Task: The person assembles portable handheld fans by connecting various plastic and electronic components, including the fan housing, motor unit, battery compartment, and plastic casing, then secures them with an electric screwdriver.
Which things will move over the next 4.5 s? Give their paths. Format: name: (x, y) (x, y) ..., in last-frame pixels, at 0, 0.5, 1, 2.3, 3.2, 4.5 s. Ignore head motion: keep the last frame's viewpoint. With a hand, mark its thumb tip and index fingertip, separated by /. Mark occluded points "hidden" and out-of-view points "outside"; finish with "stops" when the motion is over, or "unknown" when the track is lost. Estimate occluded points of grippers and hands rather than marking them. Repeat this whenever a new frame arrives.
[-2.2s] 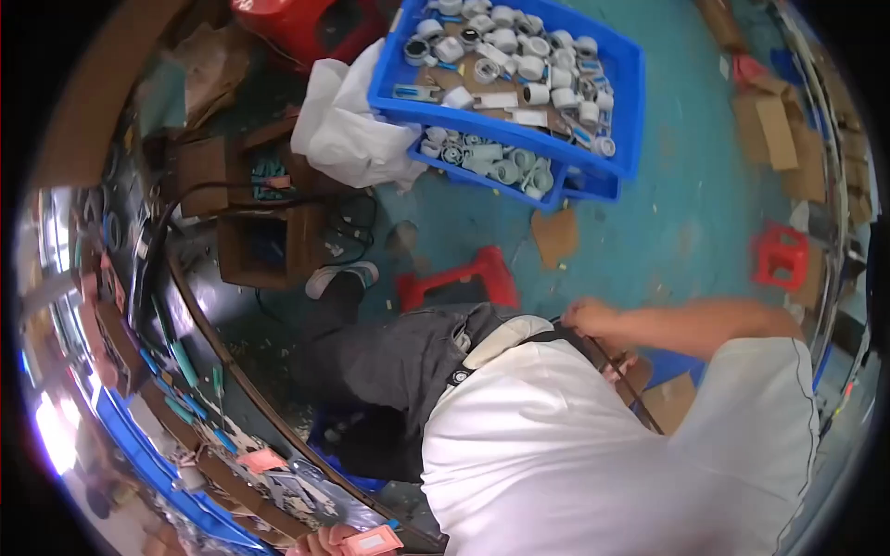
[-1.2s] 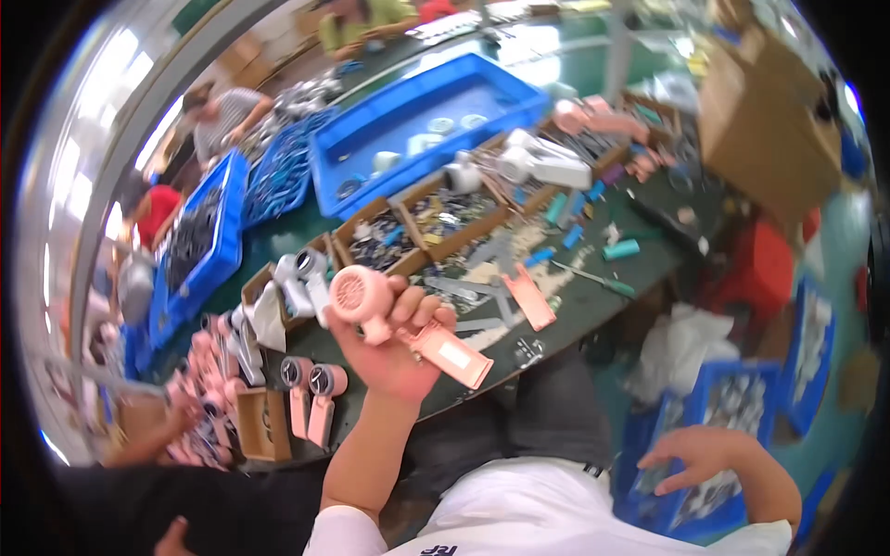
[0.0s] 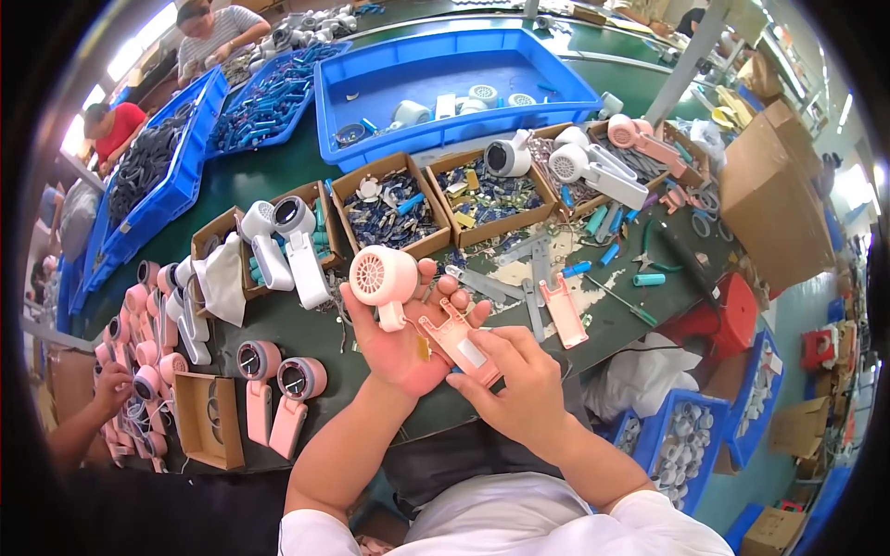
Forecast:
pink round fan head: (382, 277) (388, 279) (405, 280) (482, 313) hidden hidden
pink handle casing with white pad: (464, 349) (464, 342) hidden (436, 333) (441, 346) (435, 347)
left hand: (339, 282)/(431, 260) (334, 300)/(422, 259) (360, 307)/(425, 270) (404, 302)/(414, 252) (429, 317)/(451, 258) (420, 310)/(444, 254)
right hand: (457, 378)/(475, 336) (436, 358)/(446, 328) (451, 342)/(452, 328) (503, 307)/(504, 291) (466, 320)/(469, 308) (460, 316)/(462, 305)

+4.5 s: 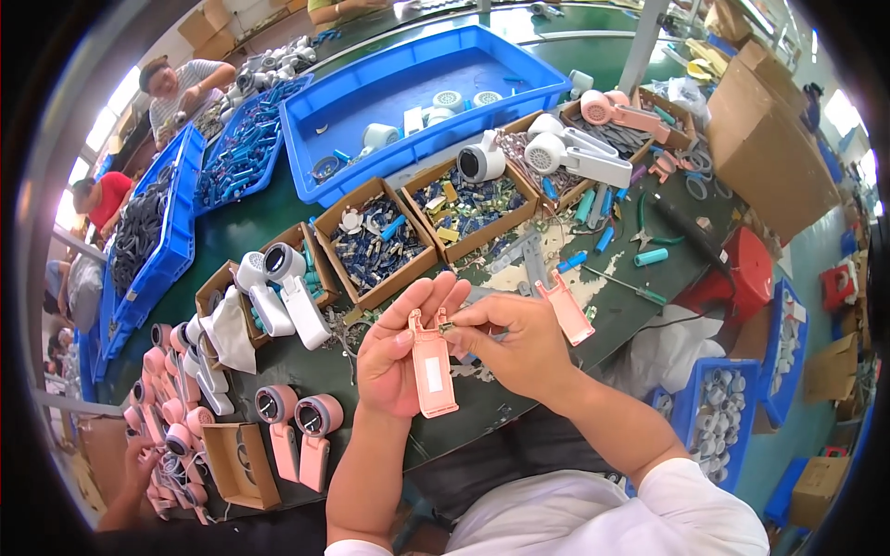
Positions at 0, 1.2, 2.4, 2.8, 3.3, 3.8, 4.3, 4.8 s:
pink handle casing with white pad: (432, 370) (438, 375) (437, 376) (438, 374) (439, 375) (447, 374) (461, 369) (447, 345)
left hand: (411, 336)/(426, 276) (422, 356)/(419, 277) (426, 356)/(416, 285) (427, 349)/(423, 277) (430, 354)/(417, 293) (442, 353)/(429, 286) (469, 339)/(461, 267) (439, 300)/(427, 249)
right hand: (453, 335)/(453, 324) (450, 352)/(439, 328) (439, 348)/(438, 335) (438, 345)/(438, 330) (443, 346)/(439, 337) (454, 352)/(445, 335) (474, 324)/(454, 317) (477, 326)/(476, 285)

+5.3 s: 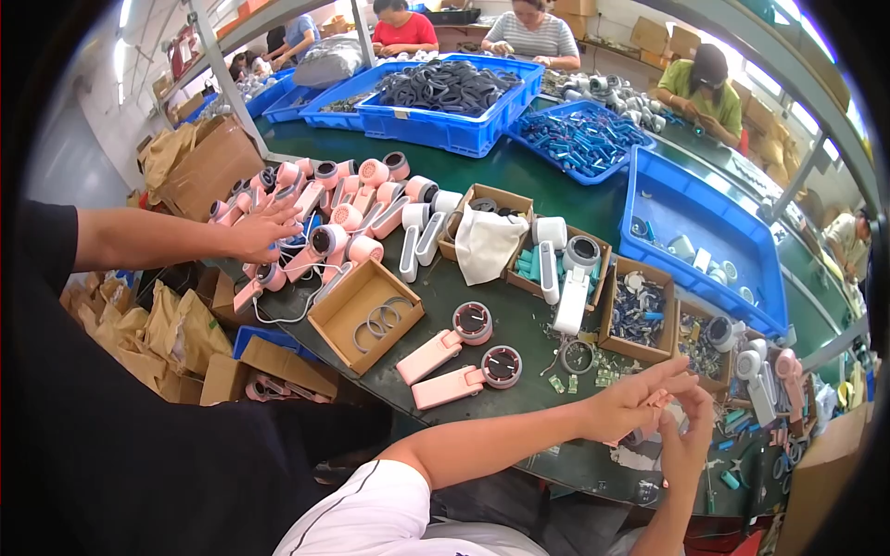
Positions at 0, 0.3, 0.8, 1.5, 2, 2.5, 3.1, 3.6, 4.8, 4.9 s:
pink round fan head: (658, 420) (658, 425) (658, 432) (645, 440) (635, 449) (635, 452) (639, 454) (638, 451) hidden hidden
pink handle casing with white pad: (649, 409) (659, 405) (676, 399) (646, 412) (638, 422) (639, 424) (648, 428) (646, 417) hidden hidden
left hand: (655, 413)/(679, 359) (657, 412)/(680, 353) (666, 407)/(675, 387) (315, 286)/(305, 283) (255, 269)/(246, 267) (261, 246)/(254, 242) (257, 246)/(251, 245) (231, 232)/(225, 233) (330, 254)/(309, 251) (329, 252)/(307, 251)
right hand: (664, 412)/(686, 384) (657, 412)/(666, 390) (678, 405)/(690, 390) (672, 412)/(677, 398) (662, 425)/(671, 414) (662, 429)/(674, 417) (666, 437)/(677, 428) (665, 420)/(676, 409) (345, 250)/(346, 239) (341, 248)/(339, 238)

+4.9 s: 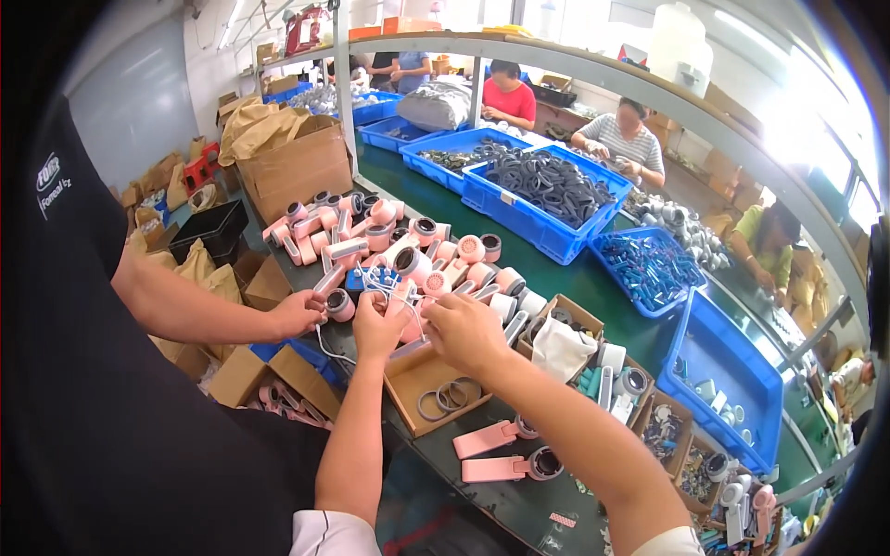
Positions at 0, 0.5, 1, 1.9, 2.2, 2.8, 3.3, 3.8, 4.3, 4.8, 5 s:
assembled pink handheld fan: (398, 297) (405, 297) (388, 308) (370, 307) (366, 312) (368, 316) (375, 314) (375, 315) (358, 321) (365, 336) (321, 322)
white charging cable: (414, 311) (410, 298) (391, 289) (385, 298) (376, 303) (384, 306) (392, 305) (391, 304) (379, 318) hidden hidden
left hand: (409, 310)/(386, 300) (412, 314)/(394, 301) (394, 322)/(362, 293) (370, 320)/(361, 308) (369, 322)/(358, 312) (377, 331)/(359, 319) (388, 330)/(363, 317) (386, 330)/(361, 317) (364, 339)/(346, 321) (364, 351)/(355, 328) (347, 339)/(331, 323)
right hand: (439, 322)/(438, 311) (427, 308)/(429, 306) (405, 296)/(399, 285) (393, 289)/(395, 284) (385, 315)/(386, 313) (392, 318)/(395, 317) (397, 318)/(395, 315) (396, 321)/(396, 316) (454, 364)/(448, 353) (607, 462)/(604, 454) (645, 530)/(647, 526)

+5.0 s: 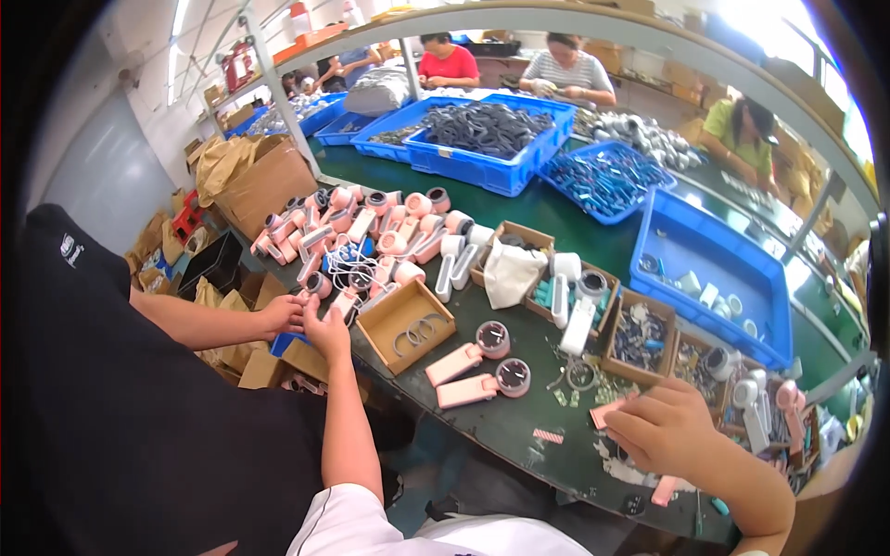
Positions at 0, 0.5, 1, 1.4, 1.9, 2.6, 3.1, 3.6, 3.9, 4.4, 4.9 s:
pink round fan head: (635, 443) (635, 443) (635, 443) (631, 441) (679, 424) (690, 374) (685, 393) (676, 392) (681, 392) (676, 385) (673, 398)
pink handle casing with white pad: (609, 413) (609, 413) (609, 413) (602, 403) (639, 393) (618, 406) (608, 410) (610, 425) stops
left hand: (334, 305)/(318, 295) (549, 356)/(545, 341) (614, 425)/(648, 399) (624, 389)/(623, 376) (647, 370)/(659, 378) (644, 384)/(654, 377) (636, 389)/(642, 383) (639, 404)/(648, 400) (640, 396)/(649, 398) (638, 403)/(646, 396) (639, 403)/(647, 403)
right hand: (619, 430)/(615, 423) (606, 552)/(612, 544) (588, 528)/(613, 513) (604, 462)/(653, 435) (668, 450)/(691, 410) (702, 383)/(693, 358) (683, 417)/(690, 375) (686, 385)/(674, 378) (700, 400)/(684, 374) (681, 391)/(675, 375) (692, 404)/(662, 377)

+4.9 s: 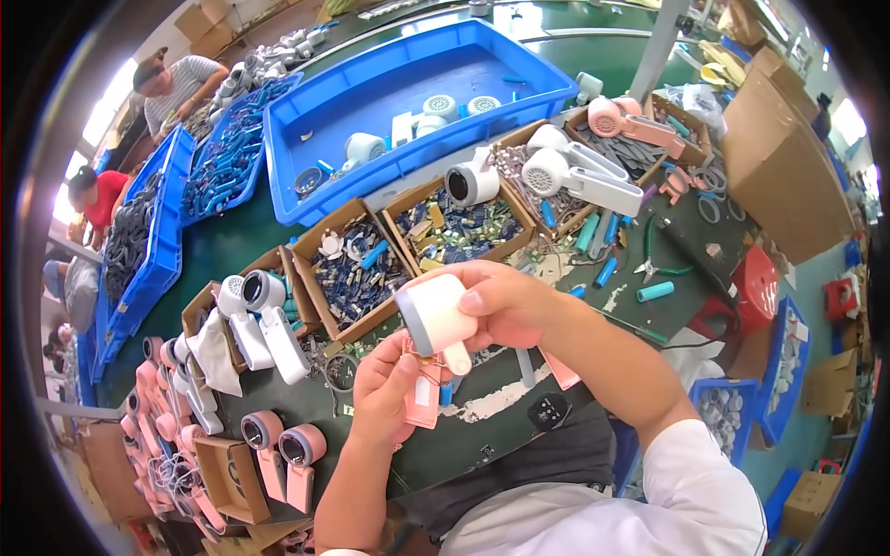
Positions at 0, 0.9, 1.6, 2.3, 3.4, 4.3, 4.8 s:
pink round fan head: (435, 313) (427, 290) (417, 298) (421, 299) (413, 308) (428, 328) (408, 319)
pink handle casing with white pad: (423, 392) (434, 381) (419, 382) (418, 383) (375, 370) (376, 373) (382, 370)
left hand: (409, 356)/(429, 331) (425, 351)/(434, 325) (419, 349)/(412, 319) (418, 346)/(415, 321) (363, 345)/(337, 328) (364, 348)/(344, 325) (367, 340)/(352, 318)
right hand: (463, 298)/(407, 293) (419, 304)/(412, 264) (421, 324)/(406, 259) (424, 316)/(405, 259) (454, 292)/(399, 281) (424, 298)/(418, 324) (436, 361)/(393, 294)

